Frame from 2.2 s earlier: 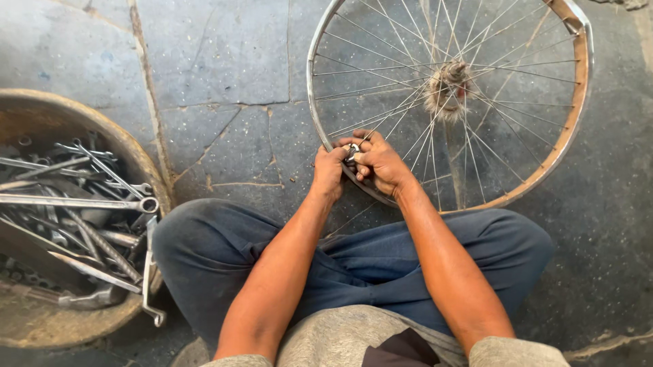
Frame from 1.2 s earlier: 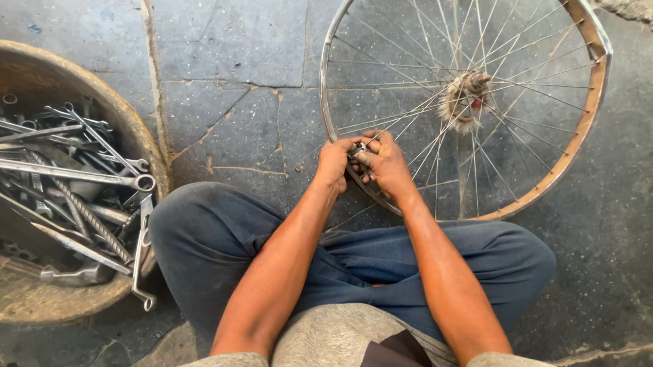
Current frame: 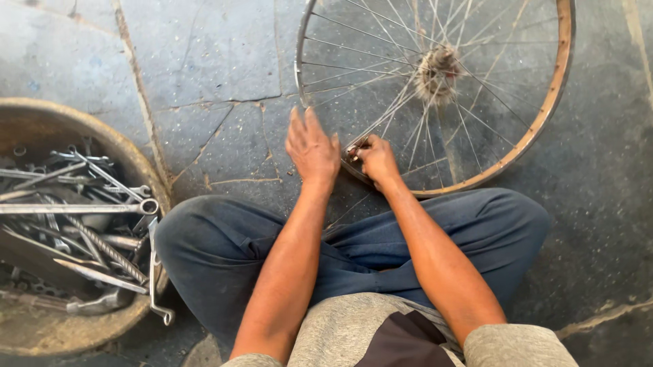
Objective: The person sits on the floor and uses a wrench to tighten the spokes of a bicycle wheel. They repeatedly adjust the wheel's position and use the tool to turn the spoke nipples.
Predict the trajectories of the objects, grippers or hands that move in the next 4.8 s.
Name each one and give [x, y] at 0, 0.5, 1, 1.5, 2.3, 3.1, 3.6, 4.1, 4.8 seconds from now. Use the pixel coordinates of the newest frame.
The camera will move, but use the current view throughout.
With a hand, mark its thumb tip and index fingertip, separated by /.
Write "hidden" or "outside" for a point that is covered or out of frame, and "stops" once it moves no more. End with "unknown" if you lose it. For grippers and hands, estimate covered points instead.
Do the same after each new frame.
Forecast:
bicycle wheel with rusty bent rim: [437, 73] [434, 70] [433, 65] [432, 65] [432, 66] [415, 63] [436, 72] stops
small ring-shaped metal spoke wrench: [354, 153] [354, 147] [357, 147] hidden hidden hidden [409, 145] [406, 155] [368, 157]
left hand: [336, 135]/[310, 112] [350, 151]/[343, 146] [345, 139]/[343, 136] [347, 138]/[344, 131] [367, 126]/[351, 109] [355, 117]/[356, 116] [341, 138]/[343, 135] [339, 142]/[338, 138] [356, 143]/[343, 141]
right hand: [357, 150]/[355, 147] [356, 150]/[353, 144] [361, 147]/[361, 141] [359, 139]/[357, 133] [365, 137]/[355, 126] [358, 122]/[364, 121] [424, 146]/[409, 126] [402, 151]/[398, 144] [373, 155]/[370, 152]

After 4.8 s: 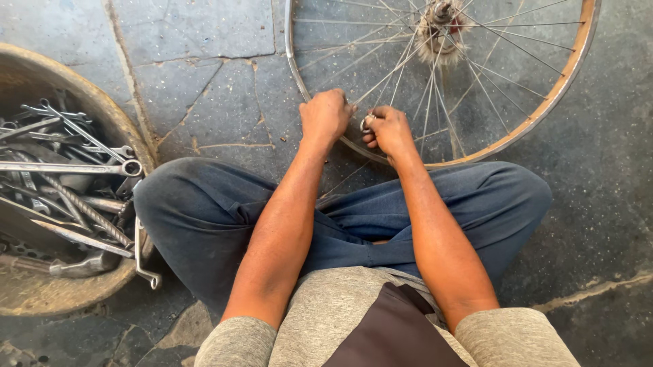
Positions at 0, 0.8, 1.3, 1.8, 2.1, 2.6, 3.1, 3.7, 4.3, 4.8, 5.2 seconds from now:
small ring-shaped metal spoke wrench: [367, 124] [364, 138] hidden hidden hidden [358, 114] [367, 129] [385, 133] [375, 132] [378, 134] [366, 135]
left hand: [355, 109]/[342, 106] [354, 106]/[341, 104] [344, 113]/[342, 105] [360, 128]/[351, 107] [360, 125]/[355, 107] [351, 122]/[342, 109] [344, 121]/[346, 113] [363, 124]/[347, 113] [343, 102]/[329, 72] [311, 63]/[280, 49] [312, 69]/[302, 69]
right hand: [372, 122]/[369, 119] [359, 132]/[363, 134] [358, 119]/[370, 121] [357, 106]/[370, 109] [363, 104]/[364, 93] [352, 115]/[360, 107] [360, 120]/[370, 119] [389, 123]/[392, 121] [380, 124]/[381, 121] [379, 127]/[381, 122] [368, 124]/[374, 127]

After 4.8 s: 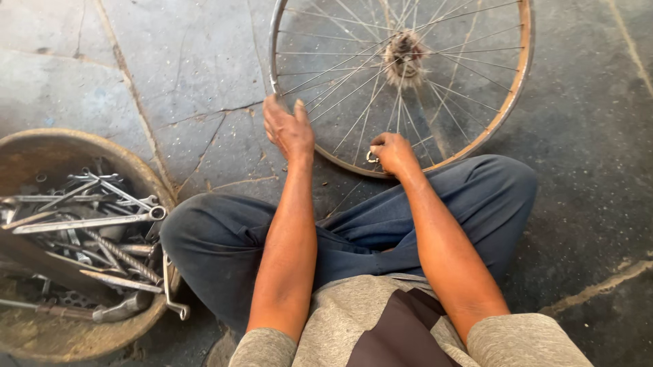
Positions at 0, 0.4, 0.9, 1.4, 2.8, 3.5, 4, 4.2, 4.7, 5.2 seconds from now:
bicycle wheel with rusty bent rim: [404, 57] [408, 58] [408, 59] [409, 58] [405, 61] [403, 59] [411, 72] [414, 71] stops
small ring-shaped metal spoke wrench: [372, 156] [362, 158] [363, 159] [360, 156] [334, 141] [329, 125] [322, 123] [328, 126] [325, 125] [322, 126]
left hand: [300, 105]/[273, 98] [303, 110]/[295, 111] [305, 112]/[299, 111] [304, 106]/[286, 98] [327, 129]/[320, 128] [319, 112]/[294, 103] [308, 96]/[292, 92] [313, 101]/[295, 97] [309, 95]/[313, 104] [304, 99]/[315, 112]
right hand: [372, 149]/[374, 144] [361, 148]/[368, 150] [359, 144]/[362, 154] [359, 145]/[357, 150] [334, 130]/[352, 142] [335, 135]/[327, 112] [320, 122]/[320, 120] [322, 121]/[336, 129] [332, 122]/[331, 113] [321, 123]/[326, 113]

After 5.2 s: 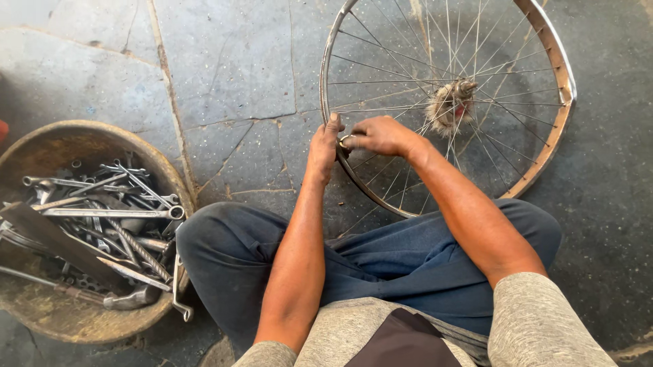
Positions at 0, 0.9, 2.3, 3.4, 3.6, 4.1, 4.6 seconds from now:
left hand: [333, 116]/[341, 129] [333, 117]/[344, 132] [331, 118]/[345, 138] [326, 147]/[325, 138] [329, 154]/[325, 144] [328, 148]/[328, 143] [334, 148]/[332, 142]
right hand: [346, 142]/[352, 132] [348, 142]/[353, 139] [354, 162]/[349, 139] [341, 139]/[339, 134] [346, 139]/[339, 130] [347, 131]/[348, 132] [344, 142]/[343, 136]

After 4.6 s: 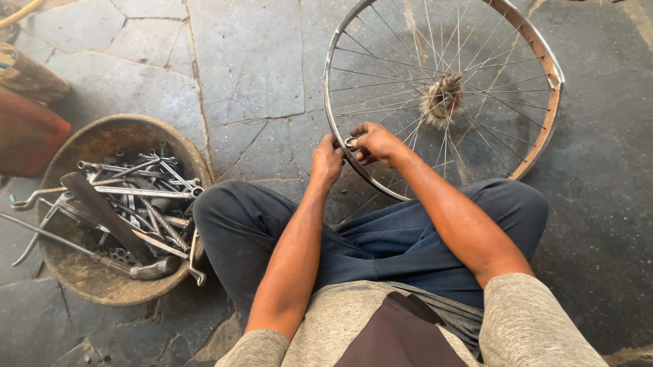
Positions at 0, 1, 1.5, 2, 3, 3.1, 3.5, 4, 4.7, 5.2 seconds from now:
small ring-shaped metal spoke wrench: [352, 144] [353, 144] [375, 118] [382, 112] [383, 108] [383, 108] [383, 111] [385, 116] [384, 156] [370, 151]
right hand: [350, 142]/[349, 137] [347, 163]/[360, 147] [371, 121]/[370, 121] [384, 112]/[377, 111] [383, 103]/[381, 105] [385, 100]/[383, 105] [386, 108]/[382, 105] [384, 110]/[383, 106] [382, 144]/[381, 144] [373, 146]/[371, 144]

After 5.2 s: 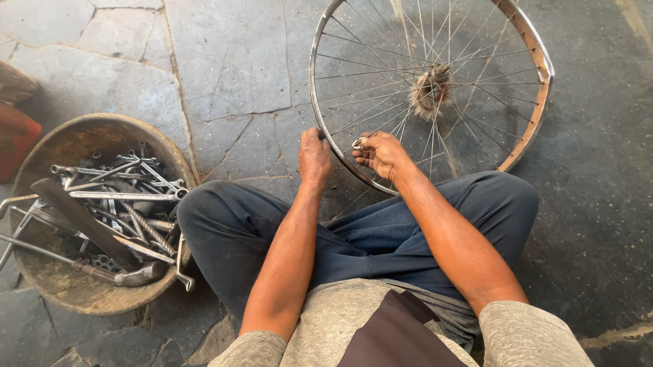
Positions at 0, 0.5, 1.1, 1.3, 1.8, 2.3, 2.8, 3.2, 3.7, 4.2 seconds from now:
right hand: [363, 139]/[361, 136] [357, 139]/[358, 144] [360, 145]/[351, 140] [358, 148]/[350, 139] [357, 149]/[349, 139] stops

